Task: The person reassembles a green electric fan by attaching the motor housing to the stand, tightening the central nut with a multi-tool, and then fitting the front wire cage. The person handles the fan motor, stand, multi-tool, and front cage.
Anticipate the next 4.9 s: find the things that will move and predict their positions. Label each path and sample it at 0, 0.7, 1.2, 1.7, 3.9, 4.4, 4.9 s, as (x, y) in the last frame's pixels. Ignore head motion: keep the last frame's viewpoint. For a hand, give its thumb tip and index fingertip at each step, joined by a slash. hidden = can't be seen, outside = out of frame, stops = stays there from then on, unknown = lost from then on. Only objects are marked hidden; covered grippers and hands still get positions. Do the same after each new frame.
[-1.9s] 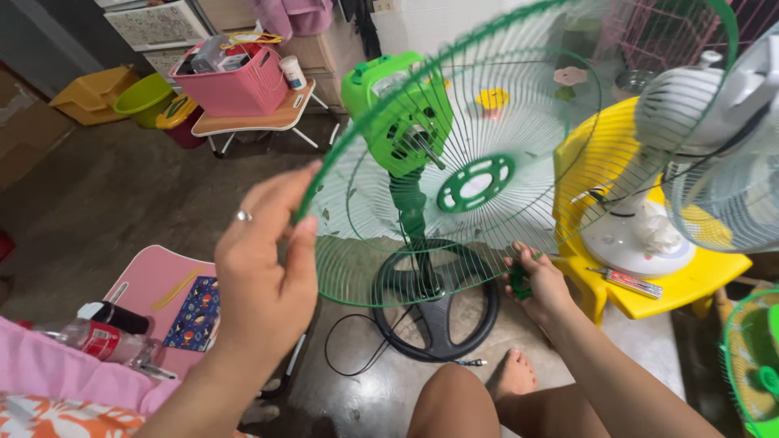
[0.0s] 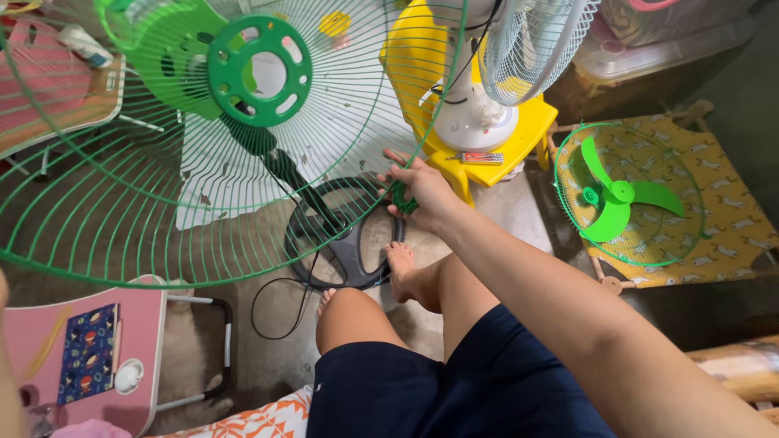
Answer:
green wire fan cage: (259, 71) (215, 53) (178, 61) (193, 64) (224, 52) (217, 39) (216, 40)
green plastic locking nut: (403, 196) (408, 182) (391, 198) (396, 201) (309, 214) (326, 207) (305, 126)
right hand: (393, 166)/(383, 150) (395, 150)/(382, 140) (376, 168)/(365, 155) (385, 170)/(375, 155) (296, 183)/(294, 173) (311, 185)/(310, 191) (297, 152)/(301, 103)

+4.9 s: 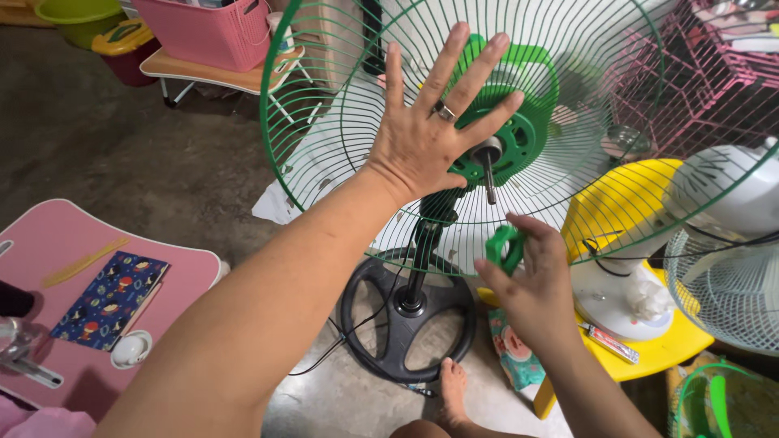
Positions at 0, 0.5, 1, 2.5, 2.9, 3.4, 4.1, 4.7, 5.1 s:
green wire fan cage: (492, 141) (490, 136) (493, 133) (486, 131) (490, 131) (492, 128) stops
green plastic locking nut: (505, 248) (494, 220) (488, 159) (471, 154) (473, 152) (479, 152) (473, 152) stops
left hand: (468, 180)/(518, 97) (470, 165)/(493, 61) (477, 140)/(494, 60) (453, 171)/(488, 59) (456, 168)/(483, 60) (465, 167)/(488, 58) (463, 171)/(490, 57) (465, 135)/(483, 63) (463, 162)/(497, 63)
right hand: (481, 265)/(514, 226) (461, 230)/(506, 202) (464, 177)/(484, 143) (496, 174)/(453, 133) (484, 166)/(465, 137) (478, 176)/(485, 119) (466, 174)/(474, 125) (482, 179)/(473, 127) (491, 183)/(468, 138)

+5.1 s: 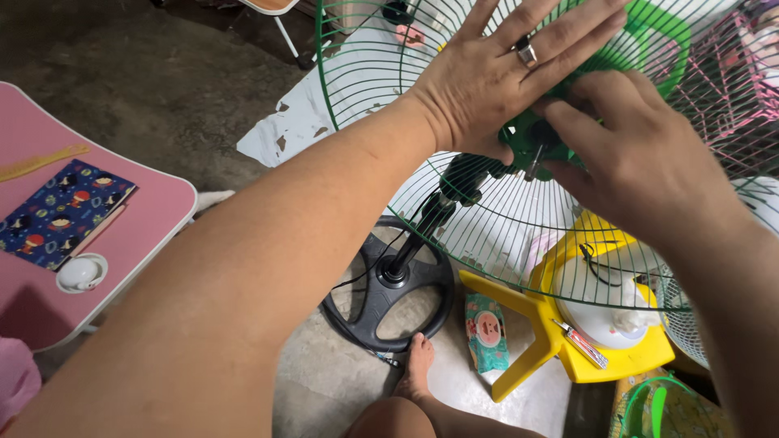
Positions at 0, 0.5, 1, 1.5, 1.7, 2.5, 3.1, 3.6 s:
green wire fan cage: (557, 107) (566, 96) (581, 109) stops
green plastic locking nut: (547, 131) (559, 122) (569, 126) (575, 127) (577, 126) (576, 130) (582, 131) (576, 130)
left hand: (512, 143)/(599, 36) (515, 112)/(595, 25) (527, 124)/(612, 25) (521, 145)/(614, 33) (531, 146)/(623, 64) (540, 134)/(610, 78) (545, 142)/(590, 73) (546, 146)/(585, 76)
right hand: (557, 172)/(553, 114) (569, 145)/(561, 103) (528, 146)/(598, 117) (573, 155)/(594, 105) (576, 151)/(600, 104) (565, 158)/(579, 124) (553, 149)/(611, 109) (535, 141)/(617, 141)

